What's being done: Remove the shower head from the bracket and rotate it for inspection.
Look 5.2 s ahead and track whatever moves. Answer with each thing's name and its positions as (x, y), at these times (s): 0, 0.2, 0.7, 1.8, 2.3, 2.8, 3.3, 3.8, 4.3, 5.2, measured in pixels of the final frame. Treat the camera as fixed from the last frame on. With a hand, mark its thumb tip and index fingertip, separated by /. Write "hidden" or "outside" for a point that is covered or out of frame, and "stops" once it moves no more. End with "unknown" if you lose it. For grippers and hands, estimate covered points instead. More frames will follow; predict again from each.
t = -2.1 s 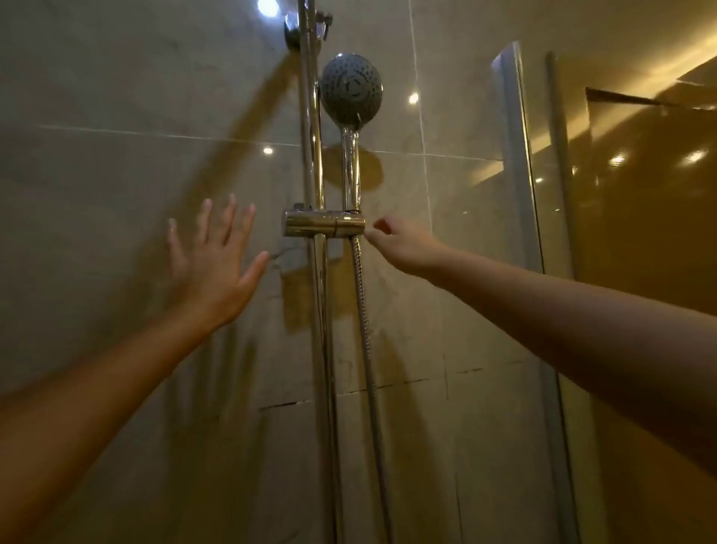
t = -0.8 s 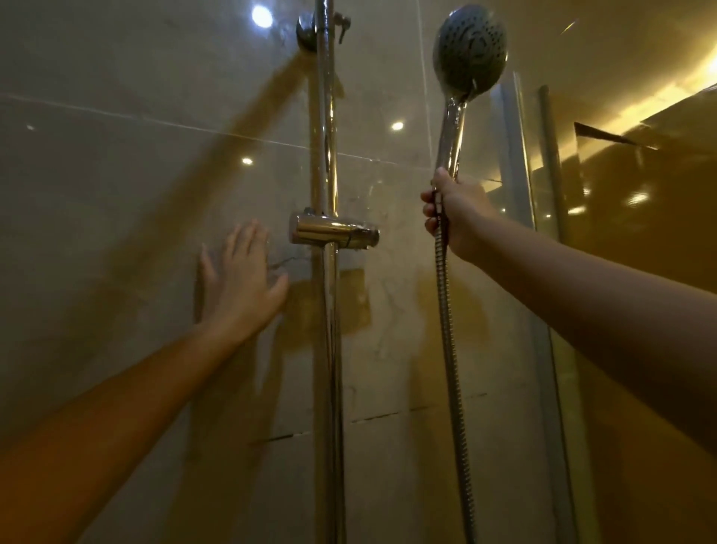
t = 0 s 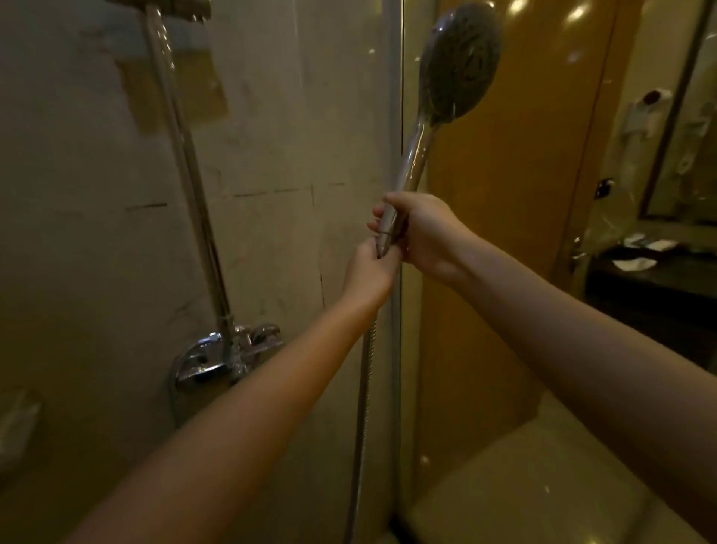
chrome handheld shower head: (435, 114) (454, 207) (415, 310) (417, 326) (432, 332) (435, 331) (415, 315) (393, 308) (405, 313) (396, 321)
flexible metal shower hose: (362, 415) (385, 500) outside outside outside outside outside outside outside outside
left hand: (399, 242)/(407, 250) (428, 310)/(432, 331) (411, 407)/(397, 420) (402, 429)/(412, 436) (412, 442)/(406, 438) (403, 428)/(410, 431) (402, 422)/(402, 411) (395, 419)/(389, 409) (395, 424)/(391, 416) (400, 439)/(397, 430)
right hand: (382, 194)/(376, 201) (403, 271)/(407, 281) (381, 365)/(380, 375) (397, 357)/(411, 369) (398, 366)/(415, 373) (396, 356)/(404, 363) (397, 361)/(420, 355) (388, 350)/(406, 339) (386, 349)/(399, 341) (391, 352)/(398, 349)

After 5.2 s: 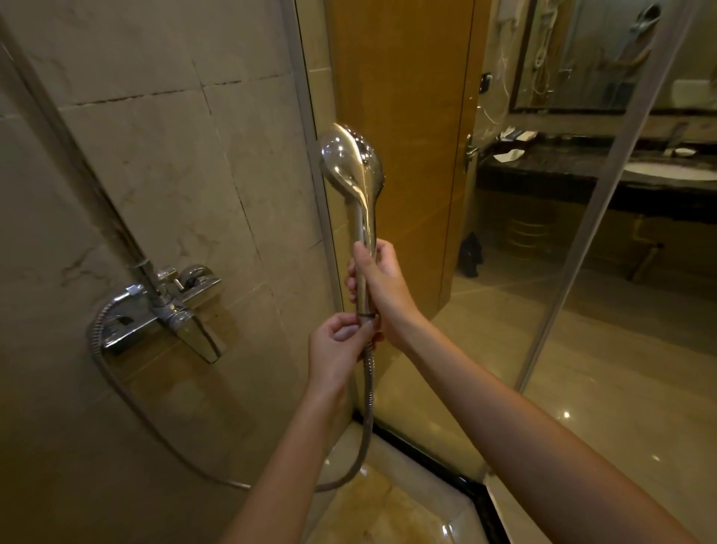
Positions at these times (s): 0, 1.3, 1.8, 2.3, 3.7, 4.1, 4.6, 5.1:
chrome handheld shower head: (363, 202) (363, 190) (359, 189) (357, 183) (357, 181) (366, 184) (354, 177) (370, 182)
flexible metal shower hose: (345, 480) (357, 491) (353, 491) (356, 485) (348, 500) (343, 503) (344, 491) (338, 515)
left hand: (372, 324)/(369, 318) (381, 314)/(381, 307) (385, 314)/(382, 306) (381, 314)/(381, 305) (378, 314)/(377, 304) (378, 317)/(375, 307) (373, 318)/(370, 308) (366, 314)/(363, 306)
right hand: (352, 247)/(354, 245) (353, 233)/(348, 237) (373, 222)/(351, 230) (370, 218)/(349, 222) (356, 227)/(349, 222) (362, 222)/(355, 211) (368, 218)/(347, 217) (364, 222)/(361, 208)

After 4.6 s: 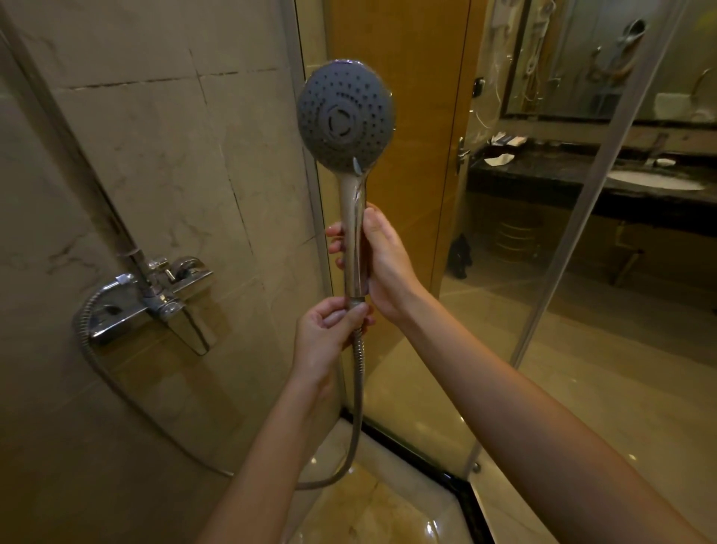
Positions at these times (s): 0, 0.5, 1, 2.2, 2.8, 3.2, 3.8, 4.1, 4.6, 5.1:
chrome handheld shower head: (352, 170) (367, 176) (357, 169) (250, 128) outside outside outside outside outside outside
flexible metal shower hose: (335, 479) (329, 495) (329, 483) (274, 324) (156, 115) (152, 72) (122, 78) (130, 82) (191, 256) (191, 256)
left hand: (367, 310)/(364, 301) (360, 306)/(357, 298) (360, 308)/(357, 299) (217, 135)/(215, 125) outside outside outside outside outside outside/(67, 1)
right hand: (365, 211)/(344, 210) (361, 215)/(357, 202) (338, 230)/(355, 191) (216, 167)/(220, 157) outside outside outside outside outside outside

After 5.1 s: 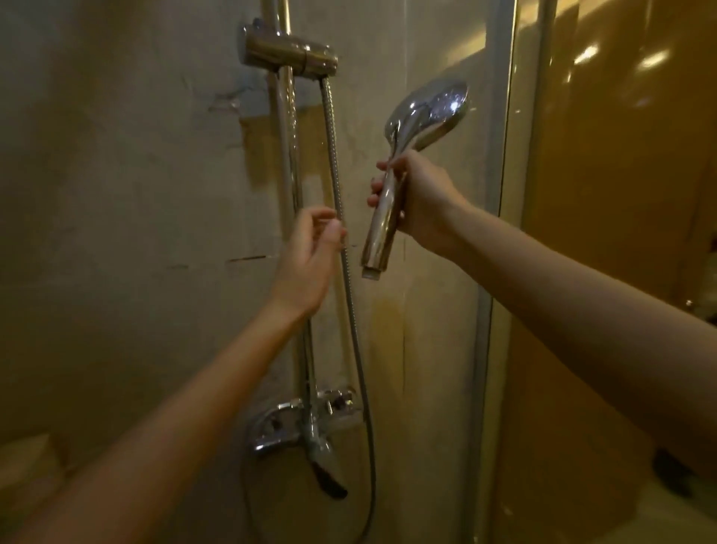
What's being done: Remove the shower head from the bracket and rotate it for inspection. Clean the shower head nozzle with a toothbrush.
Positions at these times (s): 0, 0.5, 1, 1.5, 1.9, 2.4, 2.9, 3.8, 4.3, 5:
chrome handheld shower head: (407, 146) (333, 351) (203, 493) (193, 533) (188, 540) outside outside outside outside outside
white toothbrush: hidden outside outside outside outside (276, 470) outside outside outside outside
left hand: (340, 218)/(346, 219) (323, 428)/(331, 439) outside outside outside outside outside outside outside outside
right hand: (387, 162)/(373, 169) (319, 377)/(324, 388) (216, 500)/(231, 510) outside outside (298, 520)/(299, 514) outside outside outside outside

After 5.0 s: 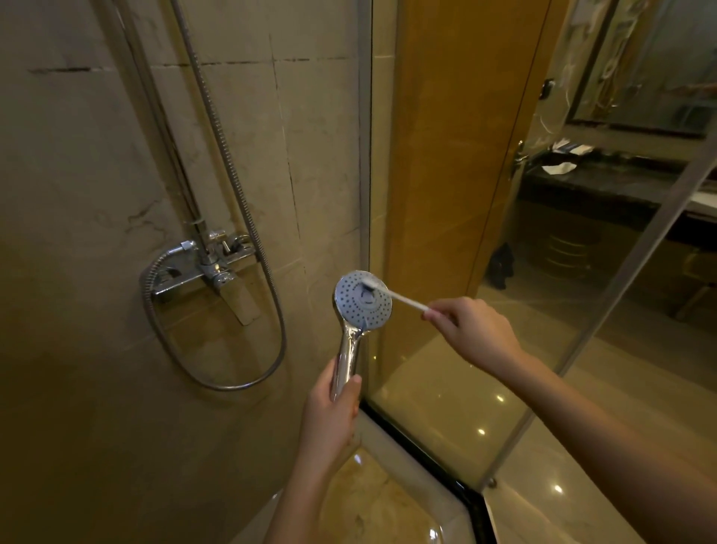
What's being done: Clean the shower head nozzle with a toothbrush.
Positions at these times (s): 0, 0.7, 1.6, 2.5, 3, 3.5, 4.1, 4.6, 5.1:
chrome handheld shower head: (356, 326) (356, 335) (362, 322) (360, 318) (358, 317) (354, 316) (347, 321) (344, 321) (338, 326)
white toothbrush: (402, 298) (392, 315) (412, 288) (393, 293) (397, 297) (398, 293) (399, 294) (405, 300) (401, 305)
left hand: (358, 375)/(357, 351) (358, 385)/(348, 357) (356, 379)/(341, 342) (358, 373)/(343, 333) (357, 373)/(342, 335) (355, 374)/(338, 332) (346, 380)/(332, 340) (344, 380)/(332, 342) (338, 379)/(329, 346)
right hand: (422, 310)/(420, 311) (414, 325)/(414, 326) (428, 298)/(426, 297) (416, 301)/(416, 300) (421, 306)/(418, 305) (420, 304)/(419, 304) (418, 306)/(417, 302) (424, 313)/(422, 310) (420, 317)/(419, 317)

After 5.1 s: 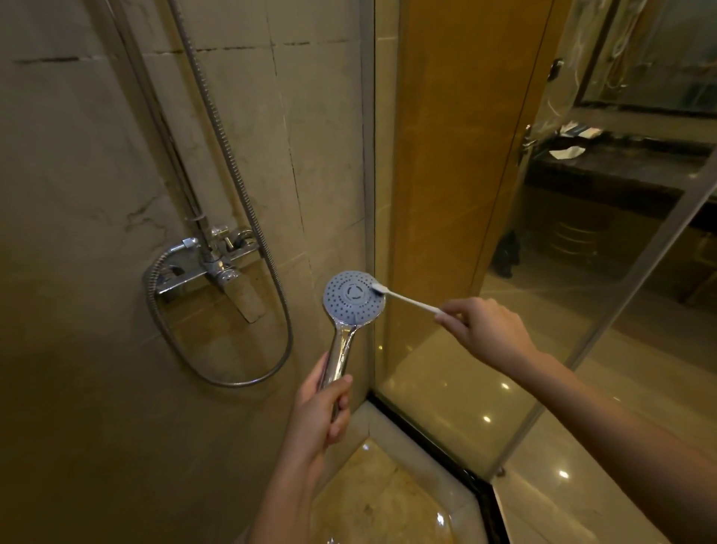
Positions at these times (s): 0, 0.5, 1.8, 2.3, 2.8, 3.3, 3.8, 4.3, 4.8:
chrome handheld shower head: (347, 324) (342, 320) (334, 318) (341, 315) (352, 311) (346, 316) (337, 310) (337, 314) (342, 308)
white toothbrush: (411, 301) (413, 299) (378, 309) (381, 294) (387, 285) (389, 290) (368, 293) (372, 300) (375, 289)
left hand: (348, 379)/(338, 345) (344, 372)/(337, 341) (337, 360)/(345, 372) (345, 358)/(351, 372) (360, 361)/(365, 368) (353, 363)/(356, 374) (344, 360)/(346, 370) (345, 361)/(346, 370) (352, 357)/(352, 364)
right hand: (432, 314)/(430, 313) (431, 311)/(431, 309) (404, 308)/(419, 331) (406, 300)/(423, 323) (411, 292)/(428, 319) (409, 301)/(424, 326) (389, 299)/(410, 318) (392, 303)/(414, 322) (394, 294)/(414, 316)

